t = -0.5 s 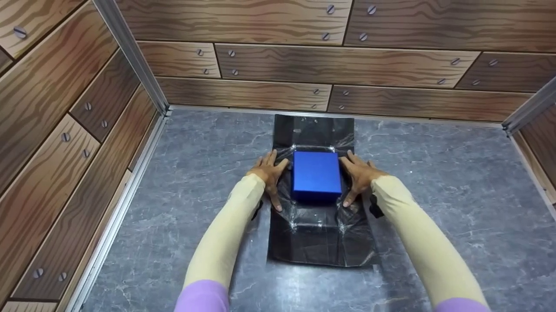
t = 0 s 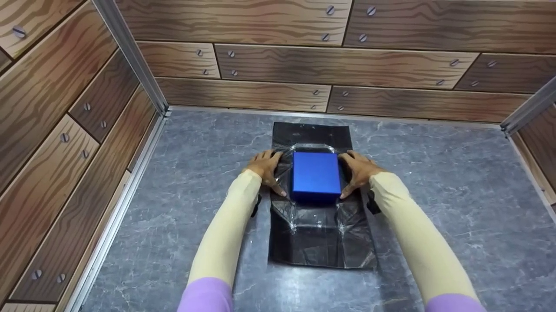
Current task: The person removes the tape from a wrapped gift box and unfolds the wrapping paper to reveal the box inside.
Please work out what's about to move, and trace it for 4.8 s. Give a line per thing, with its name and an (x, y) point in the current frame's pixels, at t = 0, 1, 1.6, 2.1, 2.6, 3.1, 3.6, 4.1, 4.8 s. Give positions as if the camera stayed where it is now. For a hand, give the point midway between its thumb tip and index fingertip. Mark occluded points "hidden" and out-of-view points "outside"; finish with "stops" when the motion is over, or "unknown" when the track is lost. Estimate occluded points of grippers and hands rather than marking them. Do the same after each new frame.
left hand: (291, 177) (289, 205) (287, 209) unknown
right hand: (345, 180) (353, 200) (356, 202) (352, 189) (350, 180) (348, 178) (344, 167) stops

